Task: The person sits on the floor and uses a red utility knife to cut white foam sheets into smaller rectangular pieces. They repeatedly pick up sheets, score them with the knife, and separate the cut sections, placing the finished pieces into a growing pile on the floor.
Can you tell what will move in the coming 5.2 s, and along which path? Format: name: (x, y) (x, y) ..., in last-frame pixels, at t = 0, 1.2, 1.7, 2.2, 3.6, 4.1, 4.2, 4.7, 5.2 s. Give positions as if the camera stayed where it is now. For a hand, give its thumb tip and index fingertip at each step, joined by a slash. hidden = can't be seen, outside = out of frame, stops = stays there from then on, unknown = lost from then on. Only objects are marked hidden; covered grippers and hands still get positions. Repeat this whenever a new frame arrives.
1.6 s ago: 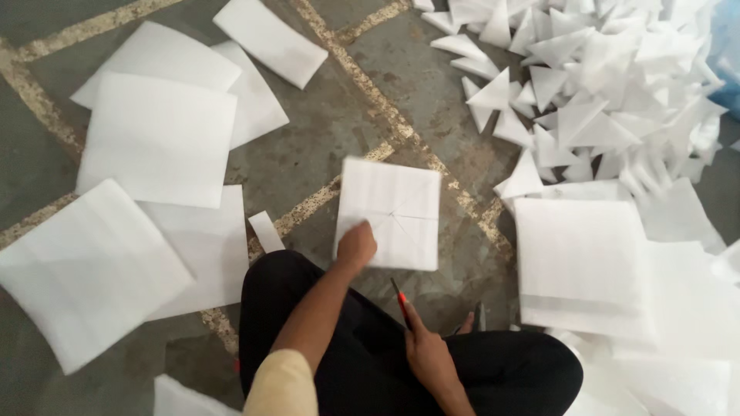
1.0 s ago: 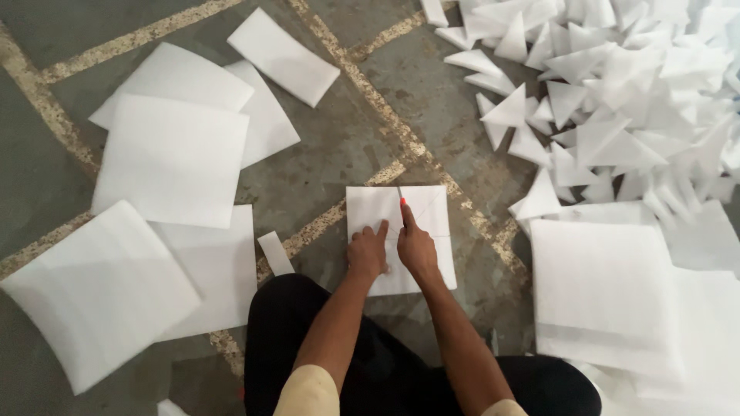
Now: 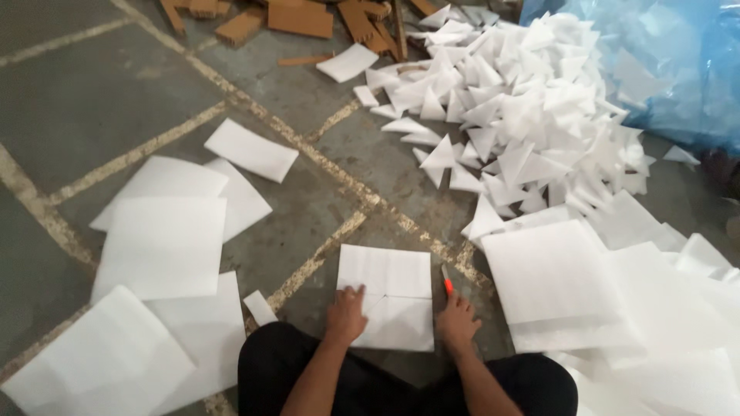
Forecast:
red utility knife: (449, 288) (471, 311) (471, 311) (471, 311) (453, 300) (448, 296) (449, 293) (459, 280) (487, 285)
white foam sheet: (385, 297) (355, 289) (388, 356) (376, 323) hidden hidden hidden hidden hidden
white foam sheet: (98, 364) hidden hidden hidden (135, 313) (213, 263) (227, 254) (292, 211) (425, 295)
left hand: (363, 317)/(361, 286) (357, 274)/(352, 270) (394, 334)/(385, 317) (368, 312)/(356, 291) (263, 291)/(231, 269) (352, 291)/(342, 264) (348, 295)/(340, 268) (350, 293)/(345, 271) (364, 294)/(358, 269)
right hand: (438, 315)/(457, 287) (397, 357)/(400, 336) (403, 383)/(394, 332) (425, 335)/(448, 304) (451, 323)/(463, 305) (446, 318)/(457, 306) (447, 310)/(455, 303) (451, 288)/(456, 278) (471, 287)/(479, 271)

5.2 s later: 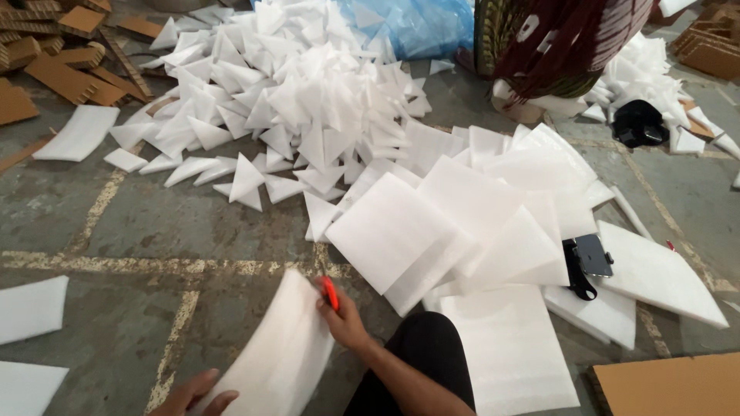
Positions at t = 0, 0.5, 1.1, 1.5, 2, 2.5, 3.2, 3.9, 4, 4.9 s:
red utility knife: (331, 294) (345, 276) (328, 280) (337, 283) (370, 262) (290, 318) (188, 333) (231, 362) (270, 403) (178, 325)
white foam sheet: (275, 352) (275, 334) (276, 367) (272, 356) (265, 351) (226, 358) (217, 361) (215, 360) (215, 361) (223, 363)
left hand: (223, 387)/(201, 367) (242, 366)/(223, 363) (226, 414)/(222, 405) (195, 373)/(203, 368) (198, 378)/(204, 370) (232, 406)/(194, 369) (228, 407)/(180, 358) (225, 401)/(179, 353) (230, 407)/(182, 356) (233, 396)/(185, 358)
right hand: (320, 303)/(320, 283) (334, 290)/(332, 286) (323, 293)/(316, 294) (330, 297)/(328, 293) (355, 272)/(356, 268) (302, 336)/(295, 309) (216, 351)/(192, 326) (257, 373)/(231, 352) outside/(268, 394) (207, 341)/(184, 317)

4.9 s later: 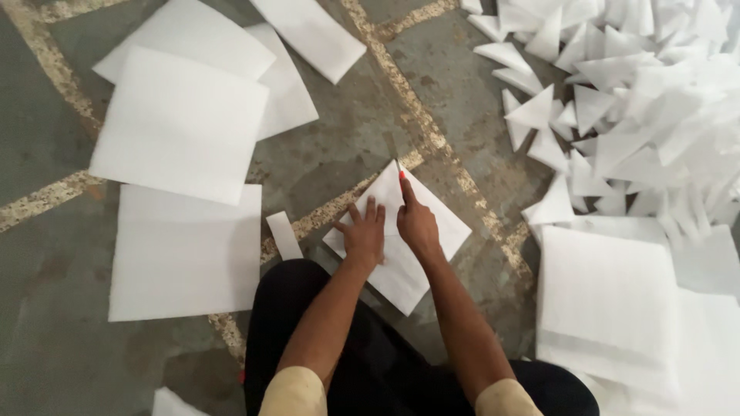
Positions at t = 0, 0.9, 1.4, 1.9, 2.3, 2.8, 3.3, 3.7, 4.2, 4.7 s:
red utility knife: (402, 179) (422, 302) (412, 198) (421, 347) (424, 296) (411, 194) (430, 336) (507, 286) (524, 296) (524, 296)
white foam sheet: (398, 236) (409, 227) (406, 234) (410, 235) (405, 227) (407, 229) (409, 236) (430, 265) stops
left hand: (382, 263)/(380, 204) (392, 260)/(377, 213) (391, 263)/(384, 207) (395, 261)/(387, 212) (390, 261)/(387, 216) (389, 260)/(390, 207) (390, 266)/(392, 216) (392, 257)/(395, 227) (414, 239)/(394, 217) (431, 245)/(425, 234)
right hand: (404, 210)/(407, 177) (422, 329)/(428, 292) (412, 221)/(416, 193) (425, 371)/(425, 335) (420, 315)/(426, 282) (411, 217)/(414, 189) (430, 357)/(431, 325) (478, 288)/(502, 269) (466, 267)/(469, 257) (447, 272)/(434, 266)

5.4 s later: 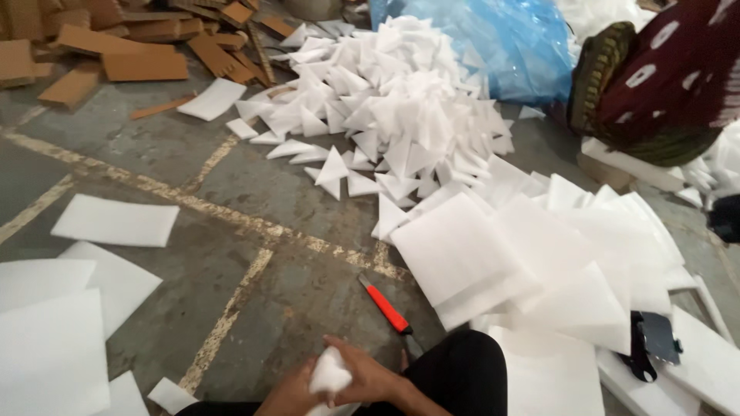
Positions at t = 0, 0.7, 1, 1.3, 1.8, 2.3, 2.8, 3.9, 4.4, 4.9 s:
red utility knife: (386, 307) (386, 307) (386, 307) (386, 307) (386, 307) (373, 297) (358, 298) (227, 270) (257, 316) (296, 377)
white foam sheet: (331, 378) (293, 342) (325, 393) (355, 362) hidden hidden hidden hidden hidden hidden
white foam sheet: (49, 358) (49, 358) (49, 358) (49, 358) (49, 358) (13, 375) (41, 272) (266, 317) (263, 317) (267, 308)
left hand: (321, 393)/(308, 362) (267, 344)/(256, 335) (316, 384)/(307, 357) (326, 360)/(302, 328) (76, 393)/(9, 402) (115, 386)/(40, 382) (68, 369)/(30, 360) (275, 366)/(242, 310) (273, 366)/(242, 310) (285, 349)/(269, 333)
right hand: (334, 405)/(328, 337) (360, 322)/(384, 289) (323, 404)/(311, 345) (345, 360)/(334, 323) (386, 280)/(397, 259) (386, 317)/(391, 298) (369, 309)/(370, 299) (261, 291)/(251, 266) (292, 328)/(282, 307) (337, 398)/(326, 362)

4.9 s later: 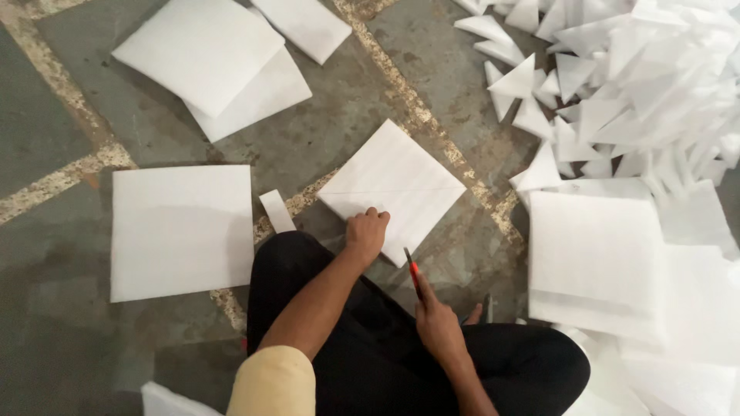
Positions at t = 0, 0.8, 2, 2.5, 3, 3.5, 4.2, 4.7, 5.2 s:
red utility knife: (415, 274) (390, 129) (393, 160) (403, 279) (407, 250) (401, 161) (454, 253) (497, 260) (497, 260)
white foam sheet: (391, 192) (387, 176) (386, 188) (389, 199) (398, 200) (396, 189) (409, 210) (440, 232) (446, 244)
left hand: (385, 235)/(379, 213) (377, 232)/(373, 174) (382, 240)/(370, 178) (382, 237)/(372, 182) (384, 236)/(382, 189) (380, 219)/(385, 185) (388, 224)/(382, 196) (388, 198)/(367, 178) (426, 212)/(416, 202)
right hand: (421, 307)/(425, 273) (395, 156)/(394, 136) (397, 190)/(401, 165) (410, 307)/(408, 281) (410, 276)/(415, 246) (404, 189)/(407, 163) (442, 278)/(461, 248) (444, 241)/(455, 231) (457, 224)/(443, 220)

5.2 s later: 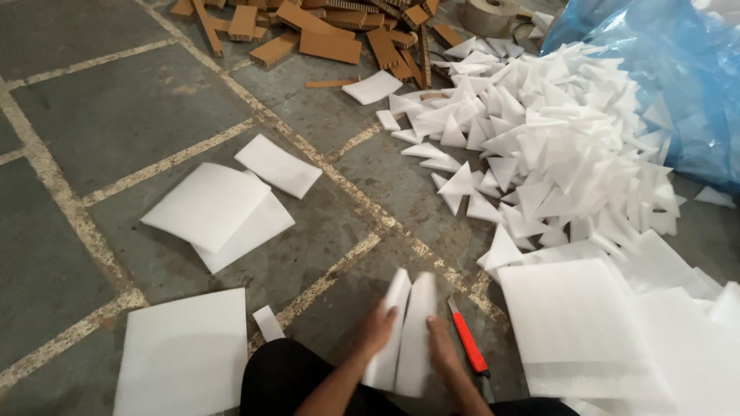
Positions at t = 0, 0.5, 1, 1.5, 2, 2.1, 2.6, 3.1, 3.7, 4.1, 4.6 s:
red utility knife: (467, 341) (467, 341) (467, 341) (467, 341) (467, 341) (467, 341) (467, 341) (458, 329) (450, 311) (490, 322) (487, 307)
white foam sheet: (404, 333) (397, 335) (398, 389) (406, 343) (404, 393) (412, 389) (654, 82) hidden hidden hidden hidden
white foam sheet: (183, 356) (183, 356) (183, 356) (183, 356) (183, 356) (183, 356) (175, 353) (178, 356) (150, 289) (405, 315) (422, 346)
left hand: (398, 308)/(389, 301) (384, 304)/(377, 288) (405, 395)/(398, 360) (394, 341)/(370, 310) (409, 363)/(400, 337) (402, 352)/(388, 324) (246, 352)/(208, 337) (249, 352)/(210, 334) (162, 335)/(137, 309) (336, 305)/(332, 297) (372, 313)/(380, 324)
right hand: (429, 313)/(419, 313) (406, 343)/(410, 334) (403, 400)/(412, 352) (417, 355)/(451, 325) (404, 388)/(406, 347) (408, 384)/(407, 344) (524, 286)/(539, 275) (461, 349)/(474, 335) (446, 319)/(453, 310) (475, 323)/(469, 322) (484, 324)/(469, 317)

